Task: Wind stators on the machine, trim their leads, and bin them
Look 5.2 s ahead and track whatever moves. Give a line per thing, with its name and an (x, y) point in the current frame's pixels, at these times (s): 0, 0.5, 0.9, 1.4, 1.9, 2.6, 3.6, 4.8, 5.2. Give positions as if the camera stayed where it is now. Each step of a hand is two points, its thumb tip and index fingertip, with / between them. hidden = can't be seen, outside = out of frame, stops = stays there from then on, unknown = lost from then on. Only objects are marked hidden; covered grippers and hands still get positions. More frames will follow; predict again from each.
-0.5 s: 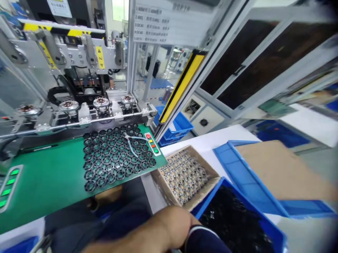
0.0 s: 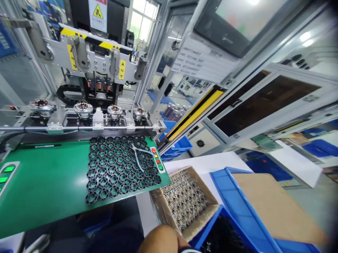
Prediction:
copper-wound stator: (41, 104) (41, 104) (42, 102) (42, 107) (40, 131) (37, 168) hidden hidden (27, 166)
copper-wound stator: (83, 106) (83, 106) (83, 106) (83, 108) (81, 111) (46, 167) hidden hidden (42, 164)
copper-wound stator: (115, 109) (115, 109) (115, 109) (115, 109) (115, 109) (115, 109) (117, 108) (60, 149) (27, 183)
copper-wound stator: (139, 112) (139, 112) (139, 112) (139, 112) (139, 112) (139, 112) (139, 110) (121, 176) (50, 178)

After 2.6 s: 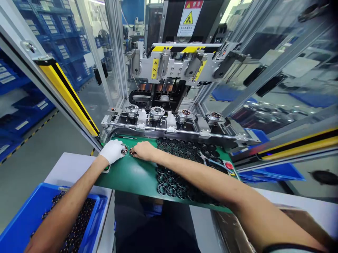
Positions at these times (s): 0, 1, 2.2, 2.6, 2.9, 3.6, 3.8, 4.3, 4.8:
copper-wound stator: (184, 112) (188, 108) (148, 141) (122, 158) (121, 155) stops
copper-wound stator: (214, 116) (219, 110) (205, 182) (134, 159) (129, 156) stops
unwound black stator core: (162, 190) (162, 190) (162, 190) (162, 190) (162, 190) (162, 190) (165, 188) (145, 204) (119, 184)
unwound black stator core: (172, 191) (172, 191) (172, 191) hidden hidden hidden (177, 191) (169, 202) (138, 187)
left hand: (122, 155)/(124, 153) (191, 114)/(183, 107) (150, 147)/(144, 149) (121, 162)/(121, 154) (120, 160)/(122, 151) (162, 193)/(162, 189) (165, 192)/(163, 192) (147, 207)/(141, 190) (124, 185)/(122, 176)
right hand: (134, 159)/(135, 154) (218, 120)/(218, 117) (210, 190)/(211, 194) (132, 167)/(132, 157) (126, 160)/(129, 152) (175, 198)/(175, 194) (176, 197)/(176, 198) (163, 211)/(163, 190) (133, 191)/(134, 181)

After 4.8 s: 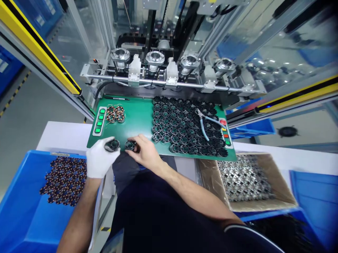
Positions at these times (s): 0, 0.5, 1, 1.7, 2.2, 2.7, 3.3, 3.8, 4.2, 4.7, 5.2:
unwound black stator core: (112, 145) (102, 140) (111, 144) (112, 29) (117, 44) (118, 46) (119, 48) stops
unwound black stator core: (132, 146) (134, 141) (130, 143) (164, 33) (156, 45) (155, 49) (155, 51) stops
unwound black stator core: (156, 138) (156, 138) (156, 138) (156, 138) (156, 138) (156, 138) (156, 138) (156, 136) (130, 143) (123, 148) (113, 141)
unwound black stator core: hidden hidden hidden hidden hidden hidden hidden (168, 138) (154, 146) (142, 147) (140, 142)
left hand: (118, 147)/(114, 138) (109, 141)/(103, 132) (115, 146)/(112, 137) (116, 43)/(112, 27) (119, 54)/(114, 43) unknown
right hand: (127, 151)/(127, 142) (130, 146)/(127, 138) (126, 150)/(124, 142) (163, 44)/(161, 32) (157, 56)/(152, 45) (154, 59)/(151, 49) (154, 69)/(152, 49) (165, 141)/(166, 140) (152, 151)/(149, 142) (139, 151)/(139, 144) (137, 149)/(134, 138)

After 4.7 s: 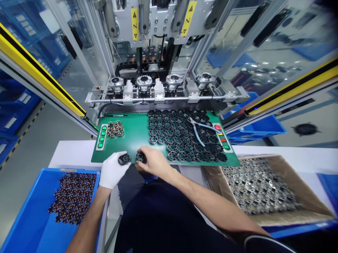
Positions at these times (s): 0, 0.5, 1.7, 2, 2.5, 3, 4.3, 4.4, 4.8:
unwound black stator core: (125, 160) (114, 153) (168, 62) (167, 69) (167, 71) (168, 79) stops
unwound black stator core: (141, 157) (137, 152) (227, 47) (216, 62) (211, 65) (207, 73) stops
left hand: (127, 160)/(126, 153) (121, 155)/(115, 144) (176, 67)/(173, 56) (177, 72)/(174, 64) (178, 74)/(175, 68) (179, 83)/(183, 64) (141, 80)/(141, 65) (146, 86)/(148, 73) (143, 112)/(144, 97)
right hand: (139, 162)/(138, 155) (135, 159)/(132, 149) (221, 57)/(219, 47) (213, 71)/(209, 62) (207, 74)/(205, 65) (211, 78)/(203, 65) (174, 86)/(170, 69) (180, 83)/(177, 64) (227, 90)/(222, 72)

